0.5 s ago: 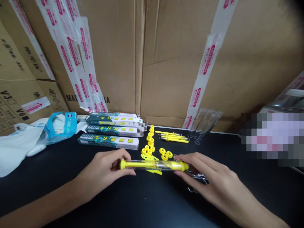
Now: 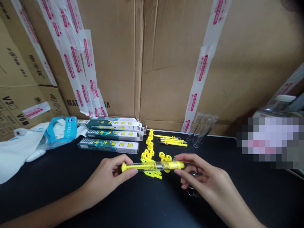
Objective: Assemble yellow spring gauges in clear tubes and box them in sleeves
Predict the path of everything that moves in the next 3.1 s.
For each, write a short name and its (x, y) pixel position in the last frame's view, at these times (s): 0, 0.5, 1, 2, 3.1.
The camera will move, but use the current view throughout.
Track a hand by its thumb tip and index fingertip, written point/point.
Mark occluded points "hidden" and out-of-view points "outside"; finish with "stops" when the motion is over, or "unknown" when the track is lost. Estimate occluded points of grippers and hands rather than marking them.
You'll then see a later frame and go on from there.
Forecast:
yellow spring gauge in clear tube: (153, 167) (154, 167) (161, 165) (166, 157) (163, 165)
left hand: (136, 170)/(130, 173) (139, 175)/(136, 177) (134, 161)/(135, 168) (126, 151)/(123, 162) (140, 175)/(140, 175)
right hand: (175, 169)/(174, 160) (189, 152)/(174, 154) (193, 149)/(181, 155) (193, 146)/(190, 147) (197, 149)/(187, 143)

